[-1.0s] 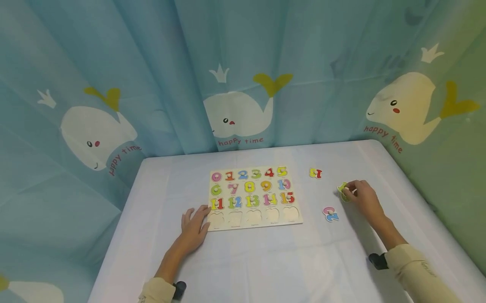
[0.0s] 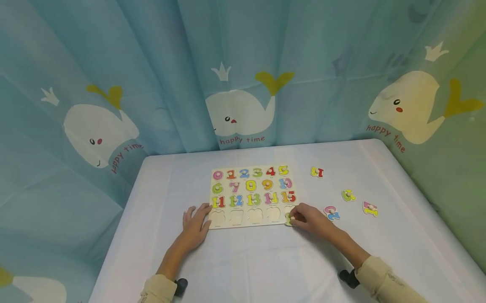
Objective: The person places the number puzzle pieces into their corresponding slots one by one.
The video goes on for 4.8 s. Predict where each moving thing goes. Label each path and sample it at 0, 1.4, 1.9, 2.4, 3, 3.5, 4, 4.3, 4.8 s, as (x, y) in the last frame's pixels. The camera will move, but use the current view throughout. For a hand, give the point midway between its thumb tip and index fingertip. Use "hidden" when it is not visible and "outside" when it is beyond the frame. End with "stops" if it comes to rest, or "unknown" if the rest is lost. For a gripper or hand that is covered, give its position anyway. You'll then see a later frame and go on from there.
green and orange number 16 puzzle piece: (289, 219) (232, 220) (218, 219) stops
right hand: (292, 222) (234, 223) (218, 219) (217, 217) (234, 222) (255, 215) (285, 205) (300, 201) (347, 196)

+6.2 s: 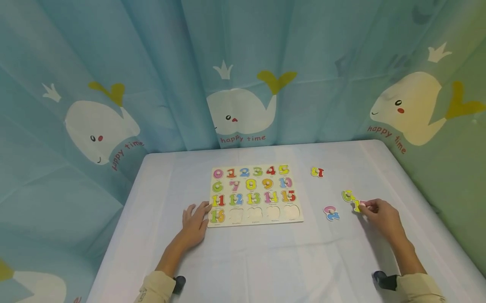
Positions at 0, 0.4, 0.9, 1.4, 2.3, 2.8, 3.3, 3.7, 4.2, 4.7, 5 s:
yellow and pink number 17 puzzle piece: (360, 206) (336, 202) (304, 201) (273, 210) (242, 217) (235, 215) stops
right hand: (365, 209) (340, 205) (307, 203) (275, 211) (244, 220) (238, 216) (239, 217) (251, 216) (269, 208) (287, 200) (301, 190)

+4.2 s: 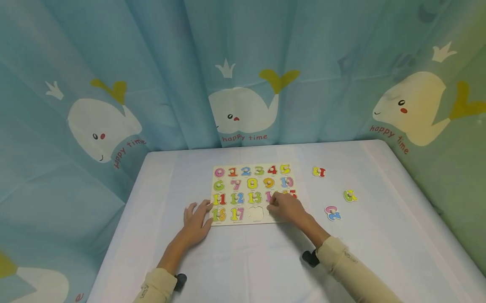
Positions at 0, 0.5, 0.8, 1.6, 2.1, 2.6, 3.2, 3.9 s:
red and yellow number 18 puzzle piece: (319, 172) (319, 172) (319, 172) (319, 172) (316, 169) (309, 172) (290, 178) (260, 209)
right hand: (270, 207) (288, 199) (302, 190) (322, 175) (321, 175) (313, 174) (291, 180) (263, 210)

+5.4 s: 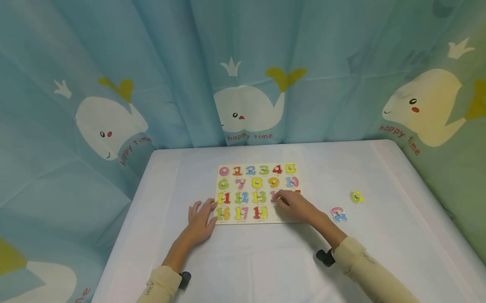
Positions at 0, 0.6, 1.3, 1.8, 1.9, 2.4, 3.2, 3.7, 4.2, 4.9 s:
yellow and green number 19 puzzle piece: (357, 197) (357, 197) (357, 195) (354, 196) (350, 195) (317, 196) (278, 216) stops
right hand: (276, 203) (322, 193) (359, 197) (357, 197) (354, 196) (317, 198) (279, 219) (278, 215) (278, 215) (291, 209)

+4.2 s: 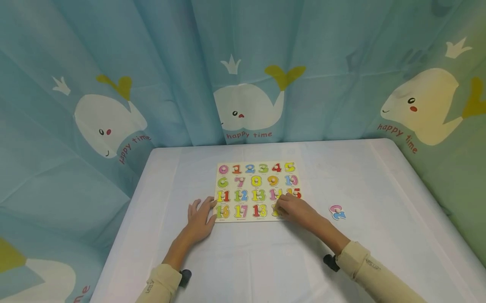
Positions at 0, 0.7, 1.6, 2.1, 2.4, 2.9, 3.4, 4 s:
blue and pink number 20 puzzle piece: (337, 212) (337, 212) (335, 212) (321, 209) (314, 210) (299, 211) stops
right hand: (278, 213) (290, 208) (337, 213) (325, 211) (317, 212) (302, 214) (299, 213) unknown

